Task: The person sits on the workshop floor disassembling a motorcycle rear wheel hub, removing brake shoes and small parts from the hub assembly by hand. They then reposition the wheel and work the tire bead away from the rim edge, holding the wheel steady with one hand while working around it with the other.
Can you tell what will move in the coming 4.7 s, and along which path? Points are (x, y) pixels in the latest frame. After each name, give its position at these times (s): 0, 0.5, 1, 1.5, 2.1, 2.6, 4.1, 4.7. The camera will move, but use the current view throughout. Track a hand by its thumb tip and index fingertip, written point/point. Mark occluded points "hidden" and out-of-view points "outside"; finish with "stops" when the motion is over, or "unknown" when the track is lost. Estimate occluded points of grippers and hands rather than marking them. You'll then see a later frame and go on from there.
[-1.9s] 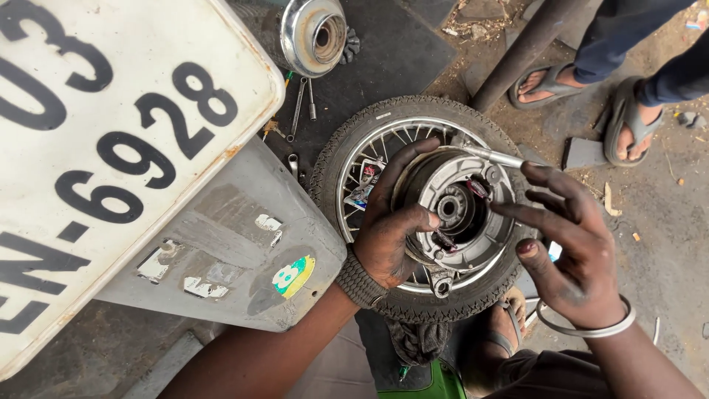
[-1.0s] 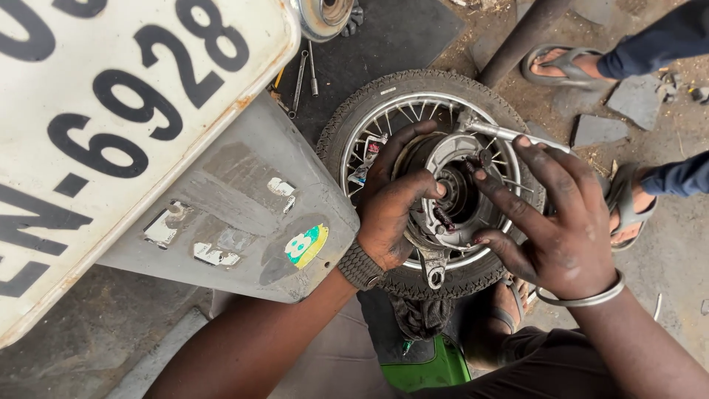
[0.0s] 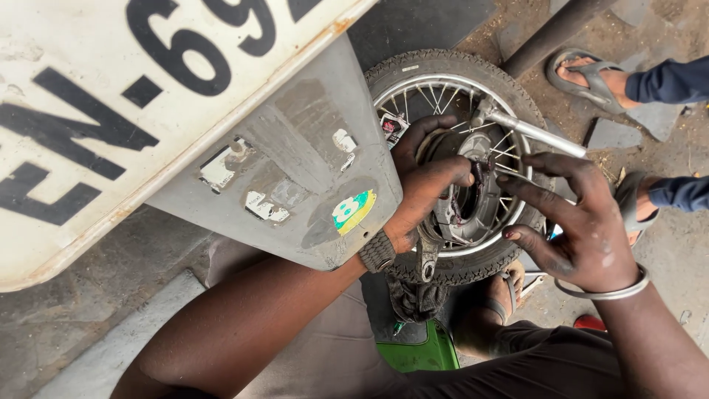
round metal brake panel with shoes: (461, 191) (463, 192) (480, 195) (478, 195) (459, 194) (472, 186) (468, 188) (458, 193)
left hand: (463, 171)/(455, 121) (473, 176)/(462, 125) (484, 185)/(482, 130) (483, 183)/(478, 130) (456, 171)/(453, 131) (447, 175)/(470, 115) (467, 189)/(482, 121) (456, 176)/(454, 123)
right hand: (503, 238)/(508, 191) (529, 213)/(507, 195) (504, 196)/(527, 140) (504, 198)/(531, 144) (492, 231)/(494, 184) (495, 231)/(493, 189) (543, 242)/(508, 183) (472, 237)/(491, 172)

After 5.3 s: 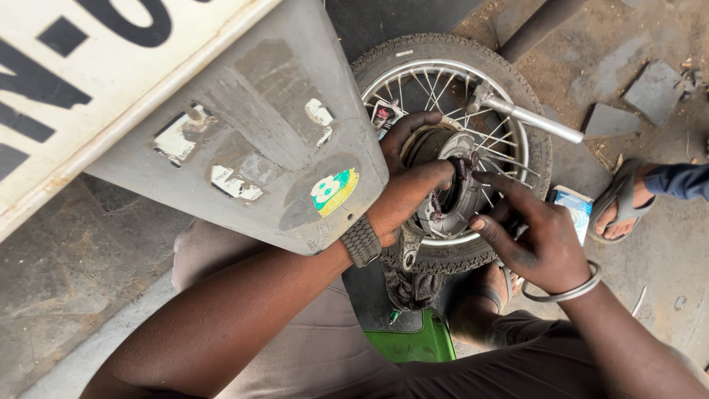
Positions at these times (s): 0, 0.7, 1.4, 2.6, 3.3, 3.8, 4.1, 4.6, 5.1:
round metal brake panel with shoes: (445, 183) (437, 194) (428, 209) (455, 143) (462, 161) (466, 167) (471, 170) (483, 173) (483, 166)
dark gray rag: (413, 289) (413, 289) (413, 289) (402, 288) (398, 284) (395, 290) (423, 295) (556, 225) (546, 244)
left hand: (446, 167)/(442, 115) (440, 170)/(435, 133) (412, 180)/(413, 173) (411, 124)/(437, 72) (412, 136)/(456, 81) (421, 140)/(474, 88) (420, 142)/(484, 89) (437, 156)/(487, 94) (440, 154)/(482, 90)
right hand: (477, 227)/(489, 171) (480, 231)/(465, 203) (498, 220)/(468, 203) (415, 293)/(417, 280) (413, 299)/(408, 281) (407, 306)/(417, 302) (431, 308)/(433, 294) (542, 223)/(564, 201) (547, 245)/(558, 211)

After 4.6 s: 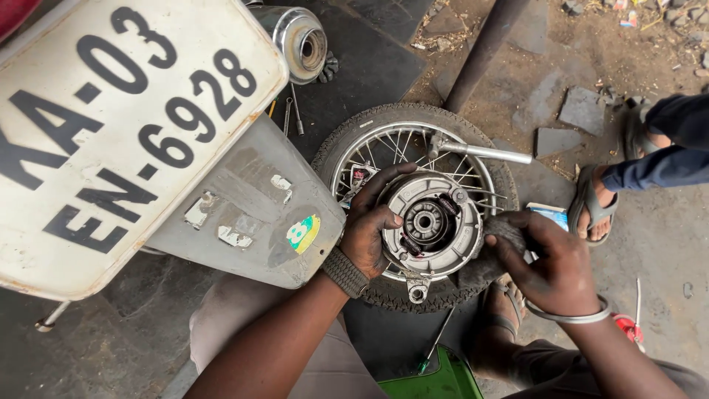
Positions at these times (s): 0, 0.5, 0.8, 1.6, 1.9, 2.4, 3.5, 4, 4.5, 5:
dark gray rag: (493, 249) (489, 269) (498, 244) (462, 337) (493, 217) (478, 229) (449, 330) stops
left hand: (392, 221)/(416, 168) (396, 218)/(413, 164) (403, 232)/(427, 173) (398, 226)/(415, 163) (407, 226)/(426, 172) (410, 226)/(423, 184) (401, 193)/(419, 191) (401, 192)/(433, 194) (384, 184)/(416, 190) (405, 194)/(444, 195)
right hand: (493, 247)/(503, 226) (501, 264)/(499, 236) (494, 229)/(505, 219) (473, 314)/(460, 293) (503, 231)/(504, 213) (474, 217)/(480, 199) (482, 226)/(463, 237) (488, 225)/(475, 269) (489, 213)/(484, 263) (485, 222)/(487, 265)

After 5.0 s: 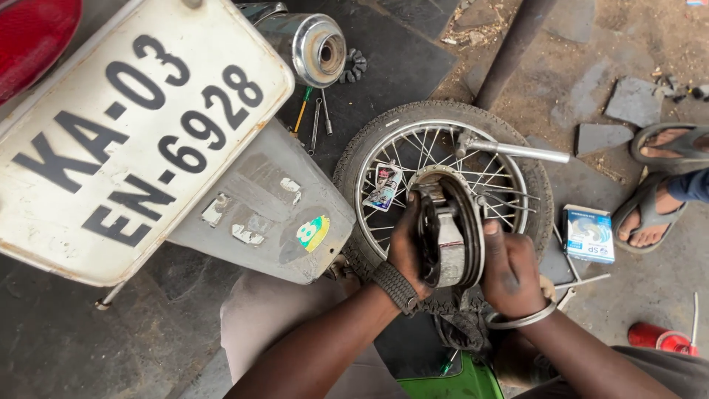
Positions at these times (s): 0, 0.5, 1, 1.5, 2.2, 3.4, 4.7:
round metal brake panel with shoes: (448, 233) (455, 231) (457, 226) (486, 235) (480, 207) (578, 278) (593, 284)
spoked motorcycle wheel with tire: (442, 204) (442, 204) (442, 204) (442, 204) (442, 204) (442, 204) (516, 183)
metal-handled hammer: (511, 150) (511, 150) (511, 150) (511, 150) (511, 150) (511, 150) (597, 191)
crumpled printed grease sachet: (383, 186) (383, 186) (383, 186) (383, 186) (383, 186) (383, 186) (572, 222)
left hand: (411, 196)/(452, 198) (412, 193)/(446, 195) (404, 185)/(432, 187) (428, 184)/(473, 195) (416, 173)/(458, 174) (425, 232)/(409, 219) (546, 281)/(529, 250)
right hand: (493, 226)/(495, 270) (494, 226)/(492, 267) (499, 207)/(497, 262) (511, 223)/(498, 226) (503, 183)/(501, 234) (580, 283)/(591, 299) (578, 259)/(569, 239)

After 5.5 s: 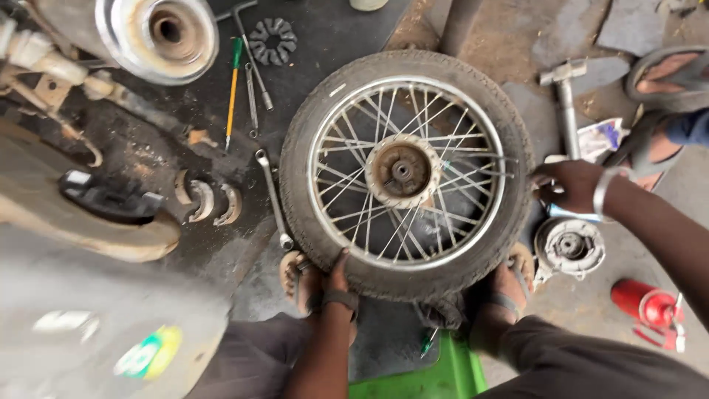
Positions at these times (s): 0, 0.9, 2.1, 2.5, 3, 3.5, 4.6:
spoked motorcycle wheel with tire: (403, 173) (467, 120) (423, 124) (426, 125) (425, 131) (435, 154) (420, 170)
red sandpaper piece: hidden hidden (575, 230) (480, 239) (476, 222) (483, 194) (477, 185)
left hand: (348, 249)/(344, 257) (390, 162)/(399, 167) (406, 145)/(399, 80) (432, 161)/(416, 73) (439, 175)/outside (434, 179)/(340, 0) (414, 137)/(293, 8)
right hand: (540, 194)/(531, 179) (446, 247)/(441, 223) (606, 199)/(601, 192) (471, 229)/(488, 219) (486, 236)/(479, 223) (498, 200)/(499, 186) (478, 183)/(487, 155)

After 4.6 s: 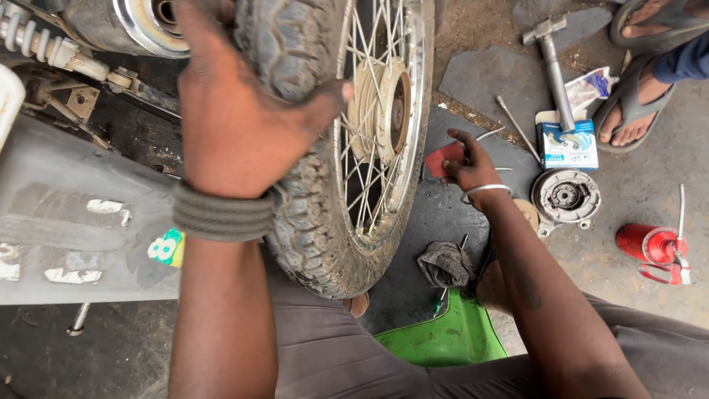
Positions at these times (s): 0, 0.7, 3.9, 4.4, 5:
spoked motorcycle wheel with tire: (349, 122) (406, 63) (374, 86) (186, 64) (163, 80)
red sandpaper piece: (445, 161) (478, 131) (445, 121) (346, 165) hidden
left hand: (335, 93)/outside (390, 132)/(303, 30) (271, 134)/(174, 22) (174, 143)/(5, 3) (205, 168)/(47, 13)
right hand: (445, 159)/(450, 132) (475, 131)/(479, 125) (455, 132)/(450, 120) (367, 173)/(342, 158) (375, 173)/(347, 167)

